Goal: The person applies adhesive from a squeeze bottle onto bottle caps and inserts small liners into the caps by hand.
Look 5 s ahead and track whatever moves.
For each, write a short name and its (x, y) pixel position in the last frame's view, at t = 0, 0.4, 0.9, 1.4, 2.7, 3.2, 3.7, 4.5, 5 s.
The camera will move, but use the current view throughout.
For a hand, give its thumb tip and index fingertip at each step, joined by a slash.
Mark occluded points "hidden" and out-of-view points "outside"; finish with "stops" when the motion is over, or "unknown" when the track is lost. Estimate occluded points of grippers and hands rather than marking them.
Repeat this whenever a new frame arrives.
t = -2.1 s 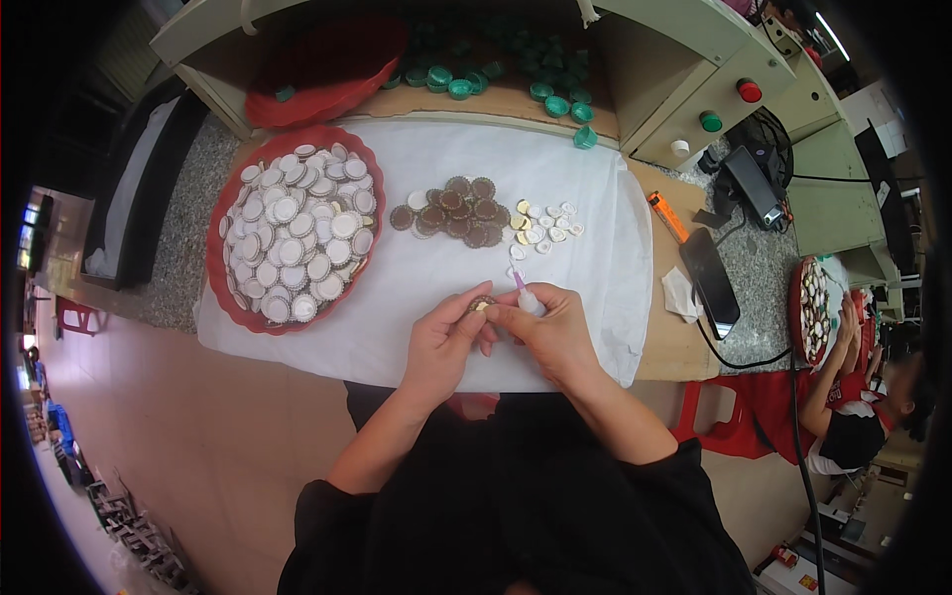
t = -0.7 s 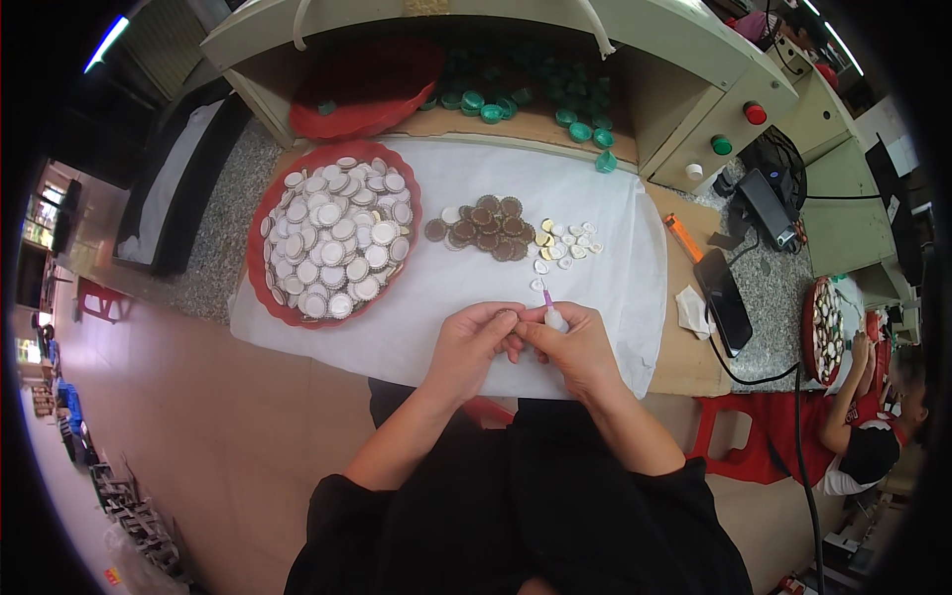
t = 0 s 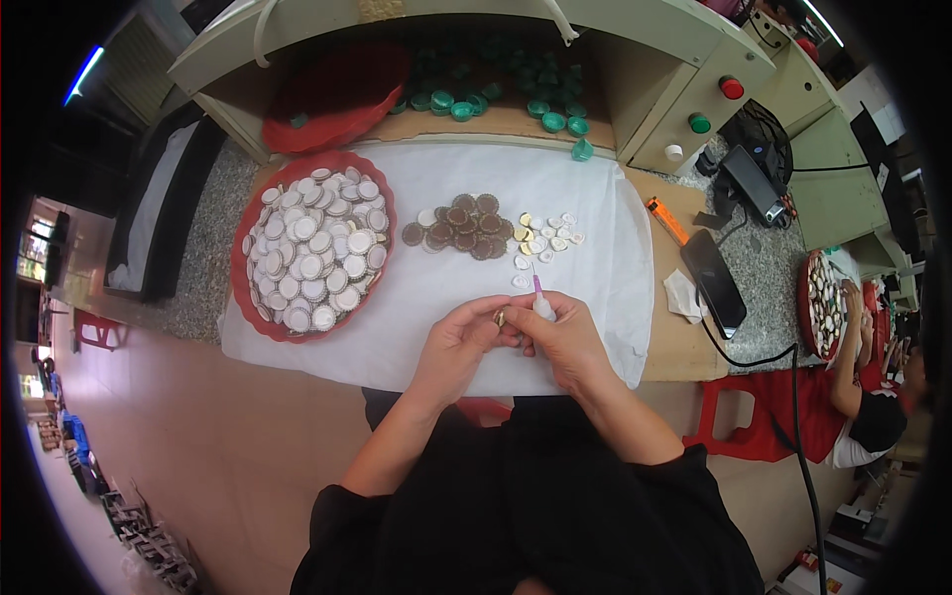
glue squeeze bottle with purple nozzle: (543, 306) (540, 306) (541, 307) (538, 310) (539, 309) (562, 307) (562, 306) (559, 317) (581, 318)
round brown and white cap: (500, 317) (500, 321) (500, 318) (500, 321) (494, 314) (483, 306) (310, 208) hidden hidden
left hand: (497, 323)/(512, 303) (501, 326)/(514, 304) (497, 327)/(508, 300) (499, 332)/(510, 303) (491, 322)/(504, 298) (482, 309)/(491, 293) (328, 236)/(324, 217) (468, 273)/(469, 243) (453, 299)/(440, 270)
right hand: (513, 312)/(512, 313) (513, 314)/(511, 312) (510, 316)/(509, 311) (510, 320)/(508, 314) (510, 319)/(509, 316) (533, 316)/(533, 318) (535, 309)/(535, 318) (567, 293)/(545, 300) (592, 296)/(573, 296)

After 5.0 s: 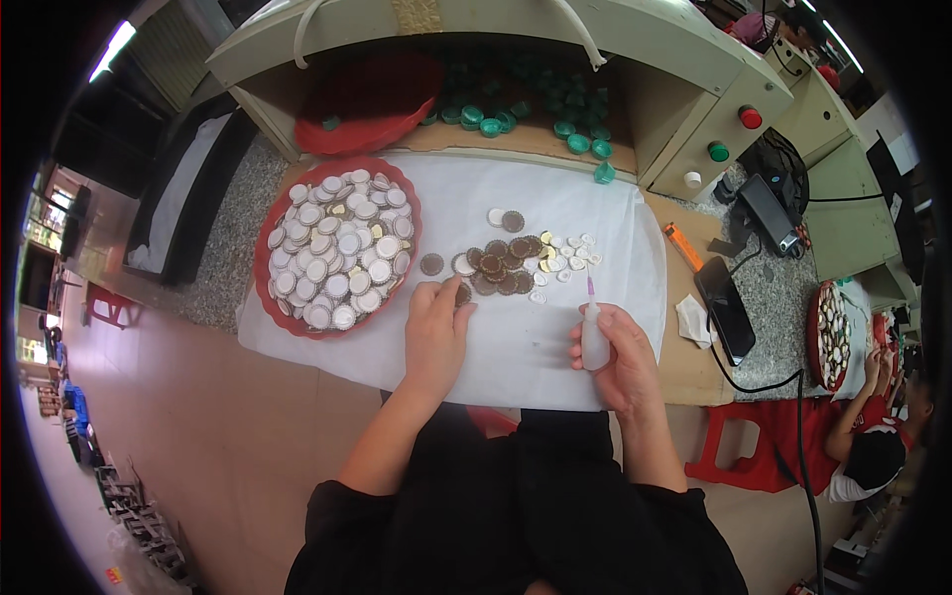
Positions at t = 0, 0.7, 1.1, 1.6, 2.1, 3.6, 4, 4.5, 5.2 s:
glue squeeze bottle with purple nozzle: (593, 336) (597, 326) (600, 320) (612, 298) (591, 312) (576, 327) (568, 338) (597, 324) (615, 269)
round brown and white cap: (463, 295) (465, 301) (509, 335) (516, 314) stops
left hand: (470, 309)/(459, 280) (463, 311)/(462, 295) (508, 336)/(519, 316) (503, 324)/(523, 301) (494, 320)/(512, 290) (493, 320)/(509, 290) (496, 321)/(508, 290) (497, 323)/(510, 292) (500, 329)/(514, 300)

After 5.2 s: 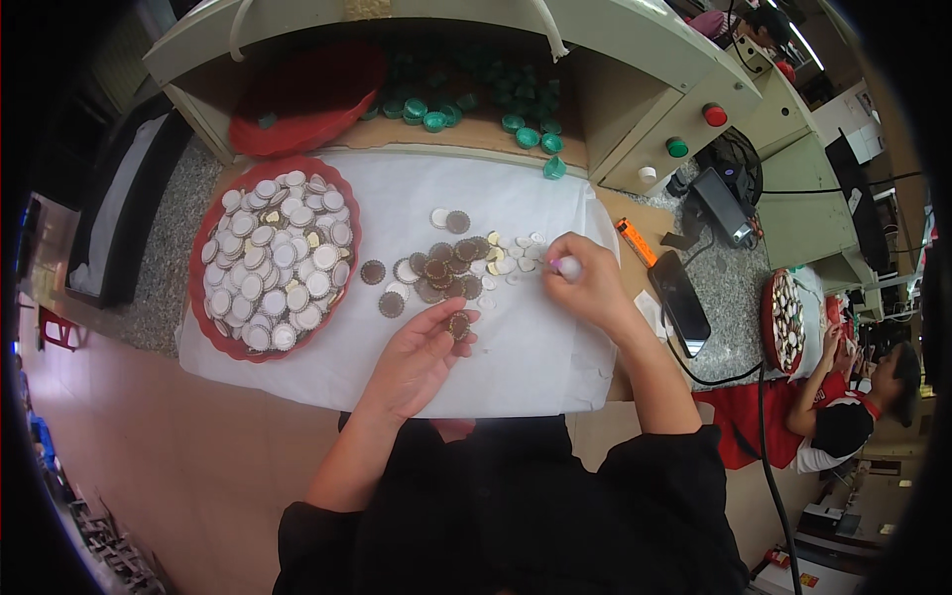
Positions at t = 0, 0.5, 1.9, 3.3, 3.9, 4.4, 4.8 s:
glue squeeze bottle with purple nozzle: (567, 268) (579, 268) (518, 319) (511, 317) (512, 322) (512, 319) (511, 313)
small gold liner: hidden (530, 262) (469, 344) (462, 336) (456, 332) stops
left hand: (450, 338)/(462, 305) (450, 336)/(464, 304) (454, 343)/(475, 319) (460, 344)/(467, 317) stops
right hand: (555, 273)/(556, 255) (544, 274)/(544, 267) (482, 351)/(476, 301) (475, 338)/(479, 339) (473, 339)/(470, 335) (474, 336)/(471, 336) (476, 332)/(471, 327)

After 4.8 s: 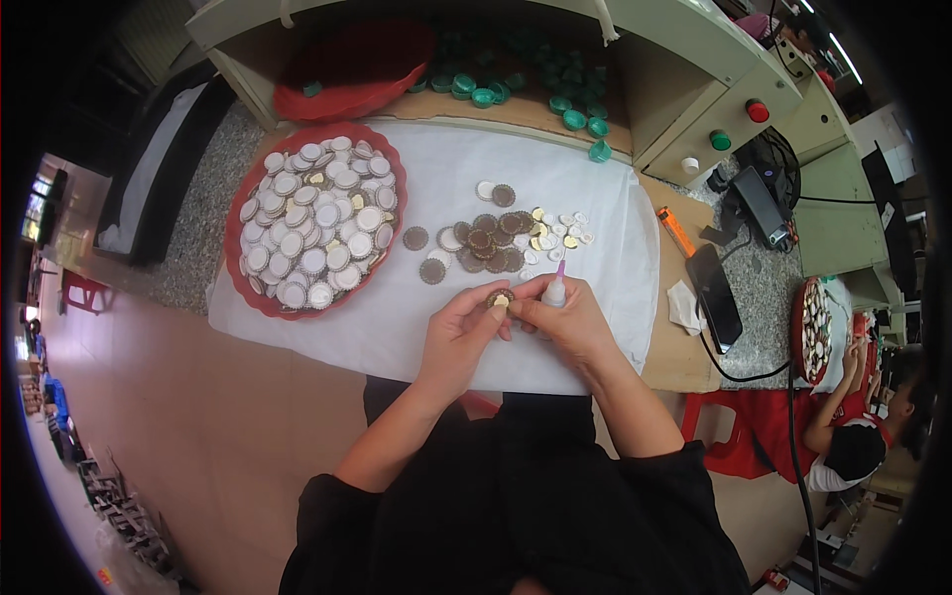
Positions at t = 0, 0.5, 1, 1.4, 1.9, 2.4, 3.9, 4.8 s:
glue squeeze bottle with purple nozzle: (555, 292) (539, 304) (557, 293) (557, 293) (559, 287) (591, 282) (565, 305) (585, 311)
round brown and white cap: (501, 300) (489, 307) (472, 288) hidden hidden hidden hidden hidden
small gold liner: (501, 302) (487, 296) (472, 290) hidden hidden hidden hidden hidden
round brown and white cap: (431, 271) (431, 271) (431, 271) (431, 271) (470, 294) (495, 294) (485, 296) (485, 294)
left hand: (500, 310)/(508, 287) (494, 310)/(500, 298) (476, 301)/(472, 267) (417, 282)/(425, 251) (469, 294)/(467, 271) (484, 293)/(506, 271) (468, 295)/(496, 274) (475, 301)/(493, 274)
right hand: (518, 307)/(513, 302) (505, 319)/(504, 317) (517, 308)/(519, 302) (525, 300)/(523, 297) (555, 285)/(554, 271) (602, 282)/(591, 268) (553, 314)/(568, 290) (564, 325)/(583, 295)

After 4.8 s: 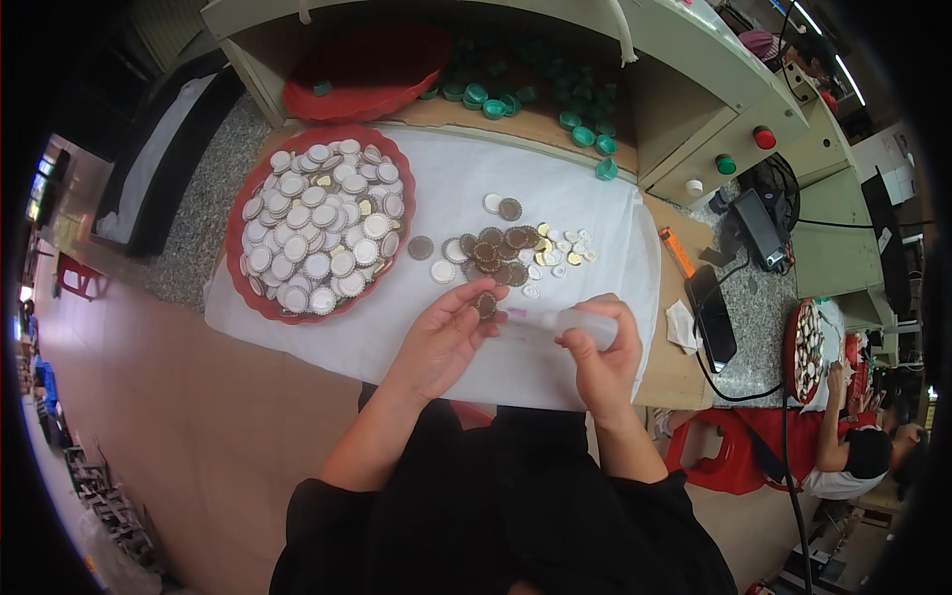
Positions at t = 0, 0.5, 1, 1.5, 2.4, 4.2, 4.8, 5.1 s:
glue squeeze bottle with purple nozzle: (583, 326) (593, 295) (549, 290) (575, 316) (556, 323) (534, 316) (505, 311) (506, 312)
round brown and white cap: (485, 305) (486, 306) (485, 309) (490, 313) (499, 322) (486, 320) (482, 312) (479, 313)
small gold liner: hidden hidden hidden (522, 319) (499, 326) (485, 320) (475, 312) (472, 312)
left hand: (475, 312)/(493, 285) (474, 311)/(493, 287) (472, 314)/(493, 291) (478, 317)/(498, 293) (487, 326)/(508, 303) (486, 330)/(491, 301) (469, 317)/(477, 293) (472, 318)/(478, 301)
right hand: (563, 338)/(582, 310) (577, 306)/(585, 296) (536, 297)/(544, 287) (535, 321)/(531, 316) (513, 328)/(520, 315) (495, 326)/(493, 319) (491, 318)/(491, 315) (488, 320)/(487, 315)

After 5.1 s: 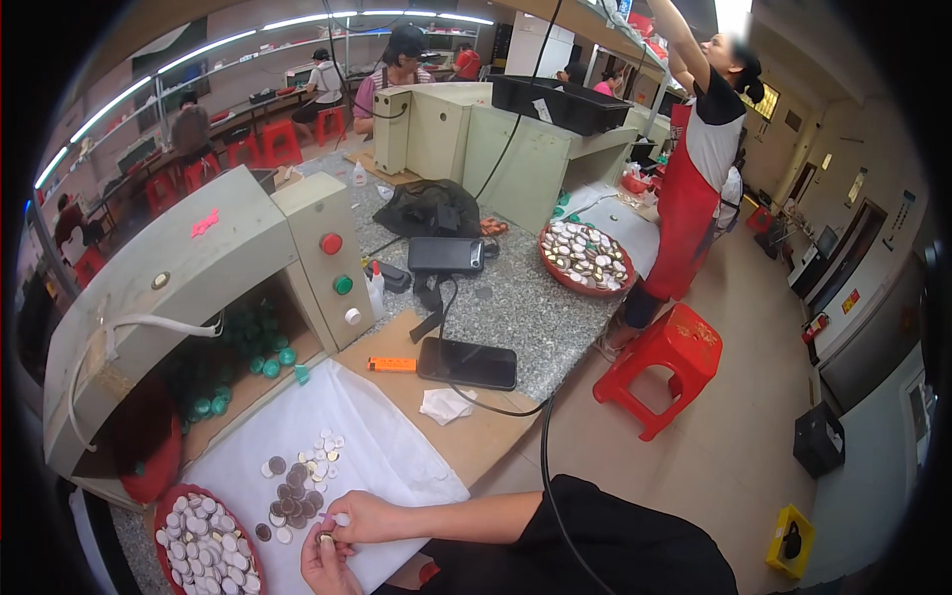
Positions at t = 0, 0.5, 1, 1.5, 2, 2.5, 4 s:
glue squeeze bottle with purple nozzle: (341, 519) (357, 500) (366, 502) (360, 497) stops
round brown and white cap: (324, 537) (334, 527) (342, 531) (341, 526) hidden hidden hidden
small gold liner: (324, 538) (335, 528) (344, 531) (342, 527) hidden hidden hidden
left hand: (327, 543)/(323, 527) (341, 533)/(332, 512) (349, 530)/(341, 514) (344, 534)/(330, 511) (286, 549)/(270, 532) (283, 524)/(267, 501) (300, 522)/(292, 512)
right hand: (335, 535)/(335, 532) (345, 524)/(341, 520) (354, 526)/(352, 523) (349, 521)/(345, 517) (344, 511)/(345, 504) (344, 503)/(339, 498) (348, 489)/(341, 492)

